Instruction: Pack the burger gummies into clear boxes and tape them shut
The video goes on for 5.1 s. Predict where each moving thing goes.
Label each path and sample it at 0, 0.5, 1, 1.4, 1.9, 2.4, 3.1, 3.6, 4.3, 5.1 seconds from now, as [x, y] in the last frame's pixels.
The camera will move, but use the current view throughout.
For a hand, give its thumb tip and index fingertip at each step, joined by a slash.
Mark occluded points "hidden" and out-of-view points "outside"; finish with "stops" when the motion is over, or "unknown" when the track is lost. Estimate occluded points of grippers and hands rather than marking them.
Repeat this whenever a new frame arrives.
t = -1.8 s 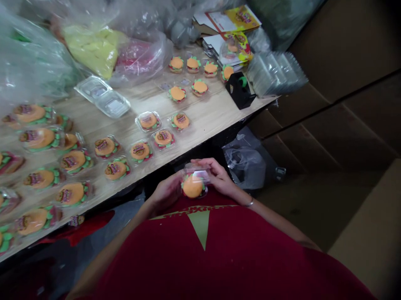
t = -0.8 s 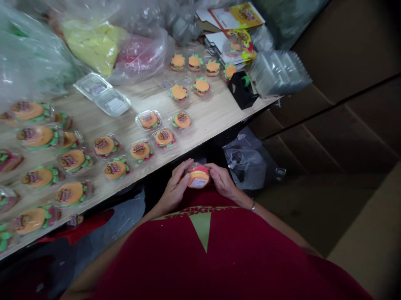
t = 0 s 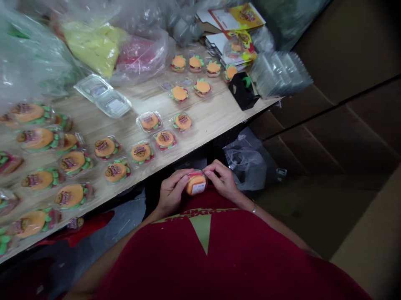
burger gummy in clear box: [196, 183] [195, 179] [198, 198] [199, 205] [201, 202] [204, 198] [209, 193] [213, 200] [207, 187] [211, 184]
left hand: [190, 178]/[195, 172] [199, 201]/[206, 193] [191, 188]/[196, 185] [190, 199]/[195, 198] [197, 191]/[194, 196] [198, 192]/[198, 191] [198, 192]/[199, 191] [203, 196]/[203, 199] [198, 178]/[198, 178] [201, 192]/[202, 183]
right hand: [207, 172]/[206, 174] [204, 173]/[204, 176] [208, 191]/[207, 191] [209, 197]/[211, 199] [207, 194]/[210, 197] [203, 186]/[206, 188] [217, 179]/[214, 182] [213, 188]/[215, 194] [212, 169]/[209, 174] [210, 168]/[214, 173]

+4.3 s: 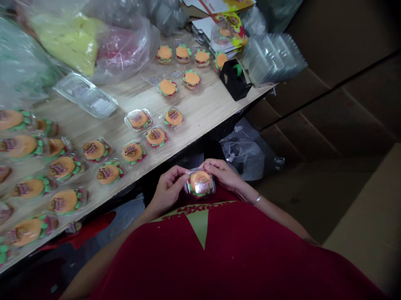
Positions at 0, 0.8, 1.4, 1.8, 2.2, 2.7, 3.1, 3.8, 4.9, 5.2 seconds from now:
burger gummy in clear box: [200, 183] [205, 180] [204, 185] [206, 186] [202, 186] [184, 197] [182, 198] [180, 188] [188, 194] [188, 193]
left hand: [191, 174]/[191, 175] [194, 189]/[196, 179] [193, 187]/[195, 184] [192, 189]/[191, 188] [187, 183]/[187, 181] [179, 187]/[181, 185] [179, 187]/[180, 188] [183, 174]/[177, 179] [186, 184]/[186, 186] [184, 182]/[185, 183]
right hand: [204, 165]/[202, 170] [203, 163]/[208, 169] [209, 170]/[211, 177] [213, 171]/[213, 178] [211, 173]/[211, 177] [189, 186]/[191, 190] [181, 185]/[185, 187] [184, 175]/[182, 173] [191, 184]/[189, 185] [190, 181]/[189, 183]

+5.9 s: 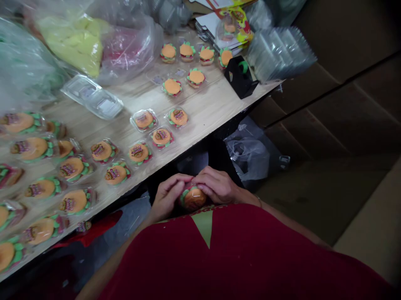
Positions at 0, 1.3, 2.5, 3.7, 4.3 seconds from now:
burger gummy in clear box: [193, 196] [193, 196] [207, 189] [203, 162] [210, 193]
left hand: [187, 183]/[192, 182] [190, 184]/[193, 184] [197, 185]/[199, 191] [191, 164]/[195, 166] [202, 211]/[204, 209]
right hand: [200, 188]/[191, 184] [196, 183]/[195, 183] [202, 171]/[197, 171] [213, 153]/[207, 147] [214, 178]/[208, 181]

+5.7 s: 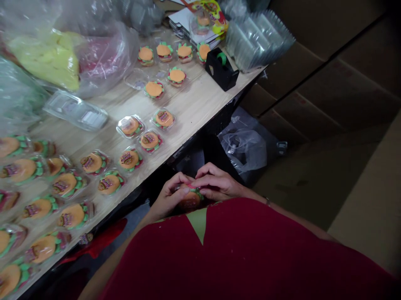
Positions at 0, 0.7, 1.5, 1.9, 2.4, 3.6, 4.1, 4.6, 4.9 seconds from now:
burger gummy in clear box: [190, 198] [190, 199] [189, 199] [190, 198] [194, 197] hidden hidden [199, 175] [199, 181]
right hand: [202, 195]/[192, 191] [203, 199]/[195, 190] [198, 196]/[197, 187] [199, 188]/[201, 188] [198, 188]/[198, 188] [233, 61]/[237, 68] [235, 67]/[237, 72] [221, 96]/[224, 102] [201, 166]/[207, 168]

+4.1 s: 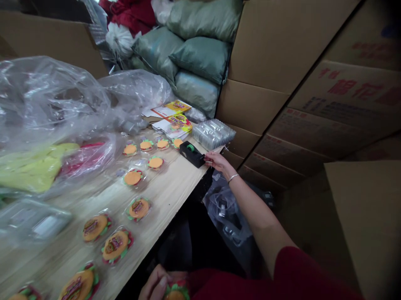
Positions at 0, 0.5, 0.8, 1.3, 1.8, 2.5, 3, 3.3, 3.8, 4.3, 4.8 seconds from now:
burger gummy in clear box: hidden outside outside outside outside [169, 187] stops
burger gummy in clear box: [133, 178] [133, 178] [133, 178] [133, 178] [133, 178] [133, 178] [129, 183] [128, 212] [140, 287] outside outside
piece of clear tape: hidden hidden [179, 286] [182, 275] hidden hidden hidden hidden hidden hidden hidden
right hand: [203, 155]/[206, 157] [195, 181]/[200, 185] [180, 288]/[189, 287] [179, 269]/[183, 268] outside [177, 179]/[182, 187] [183, 177]/[183, 183] [161, 192]/[153, 194] [151, 254]/[138, 259] outside/[133, 281] [139, 262]/[136, 251]

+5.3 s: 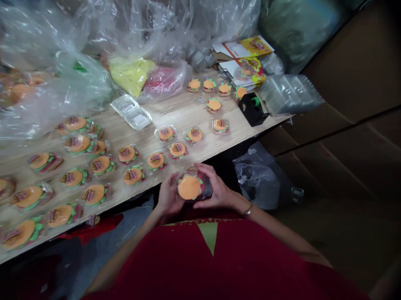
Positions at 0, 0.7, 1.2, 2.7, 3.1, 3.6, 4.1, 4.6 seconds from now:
burger gummy in clear box: [190, 186] [193, 181] [194, 181] [196, 196] [198, 197] [188, 191] [195, 199] [199, 204]
right hand: [196, 211]/[197, 170] [195, 205]/[206, 160] [196, 207]/[199, 175] [204, 185]/[206, 191] [206, 187]/[207, 192] [197, 180]/[200, 184] [200, 185]/[199, 187] [199, 190]/[203, 193]

